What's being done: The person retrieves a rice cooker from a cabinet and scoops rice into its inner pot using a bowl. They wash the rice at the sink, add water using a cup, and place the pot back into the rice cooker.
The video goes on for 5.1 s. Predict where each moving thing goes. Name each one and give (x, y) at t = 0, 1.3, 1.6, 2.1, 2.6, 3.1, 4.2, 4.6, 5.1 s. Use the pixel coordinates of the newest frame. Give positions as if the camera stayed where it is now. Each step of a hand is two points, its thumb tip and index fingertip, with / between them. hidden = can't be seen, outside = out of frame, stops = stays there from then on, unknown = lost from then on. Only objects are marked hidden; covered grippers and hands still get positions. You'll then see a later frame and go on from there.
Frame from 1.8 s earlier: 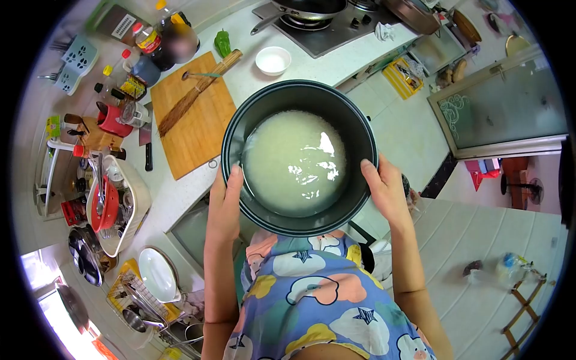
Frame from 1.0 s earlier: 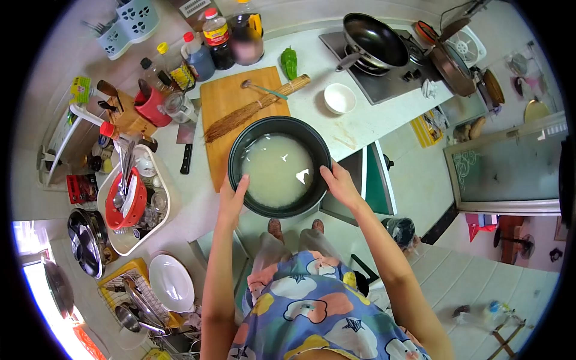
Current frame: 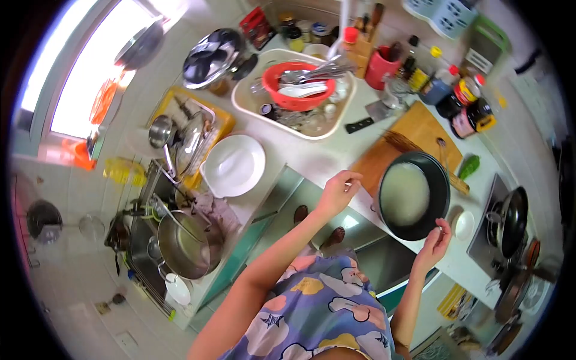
small white cup with handle: (339, 89) hidden hidden (342, 105) (220, 159) (132, 246) stops
left hand: (357, 183)/(358, 176) (279, 90)/(279, 90) (272, 87)/(277, 90) (281, 90)/(273, 93) (206, 171)/(215, 157) (131, 260)/(136, 251) (129, 256)/(131, 253) stops
right hand: (437, 229)/(439, 221) (342, 99)/(343, 84) (335, 99)/(341, 79) (339, 120)/(353, 105) (226, 182)/(233, 148) (136, 246)/(137, 244) (131, 201)/(131, 199) (131, 197)/(133, 196) (131, 196)/(133, 195)

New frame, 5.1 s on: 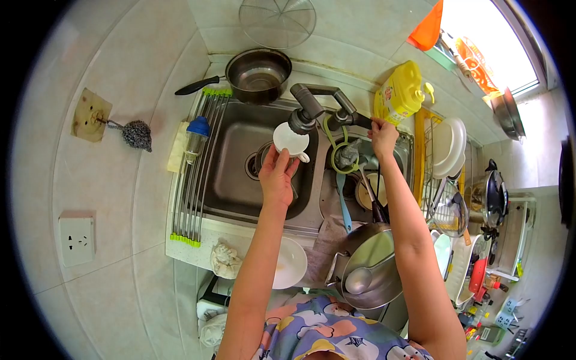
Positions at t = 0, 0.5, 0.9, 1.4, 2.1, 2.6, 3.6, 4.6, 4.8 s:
small white cup with handle: (291, 139) (291, 143) (293, 144) (365, 190) (443, 333) outside outside (451, 338) (451, 331)
dark faucet lever handle: (362, 120) (362, 120) (360, 121) (379, 130) hidden hidden hidden hidden hidden
left hand: (285, 150)/(279, 142) (287, 153)/(281, 144) (288, 155)/(282, 145) (354, 203)/(342, 185) (437, 336)/(437, 327) (428, 358)/(426, 355) (438, 334)/(438, 332) (434, 335)/(437, 330) (433, 336)/(437, 329)
right hand: (374, 120)/(372, 119) (374, 120)/(372, 118) (370, 123)/(370, 119) (380, 220)/(377, 214) (430, 346)/(427, 343) outside outside (445, 344)/(442, 343) (444, 337)/(442, 337)

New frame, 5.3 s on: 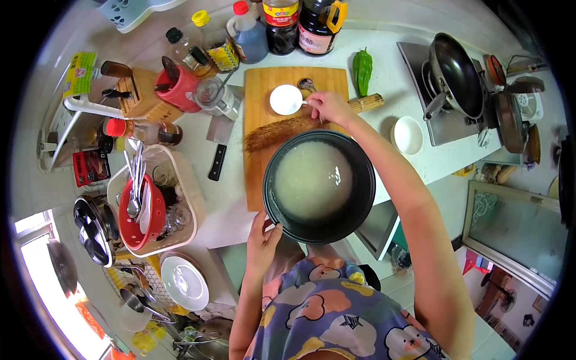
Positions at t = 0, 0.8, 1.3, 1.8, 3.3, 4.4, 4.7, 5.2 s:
dark rice cooker inner pot: (319, 186) (319, 187) (351, 221) (434, 289) (467, 292) (497, 260) (515, 232) (536, 197)
left hand: (280, 227)/(271, 207) (265, 204)/(266, 187) (288, 221)/(301, 197) (424, 285)/(425, 269) (468, 282)/(465, 279) (505, 253)/(501, 241) (522, 226)/(517, 214) (540, 194)/(533, 183)
right hand: (307, 105)/(306, 107) (376, 183)/(368, 176) (398, 239)/(390, 224) (444, 308)/(441, 294) (471, 304)/(474, 295) (495, 277)/(491, 274) (515, 248)/(512, 245) (541, 209)/(536, 204)

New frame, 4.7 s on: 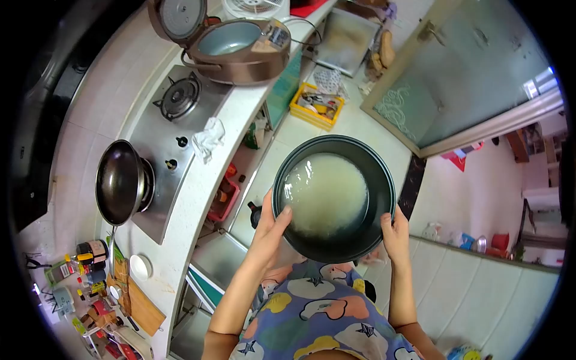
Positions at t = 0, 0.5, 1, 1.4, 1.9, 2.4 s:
dark rice cooker inner pot: (334, 199) (314, 73) (259, 11) outside (226, 14) (226, 35)
left hand: (291, 207)/(282, 184) (265, 89)/(255, 91) (215, 26)/(215, 33) (198, 7)/(199, 16) (201, 20)/(197, 35) (205, 52)/(206, 60)
right hand: (383, 211)/(383, 198) (365, 62)/(358, 67) outside/(299, 7) outside outside/(244, 7) (243, 21)/(242, 22)

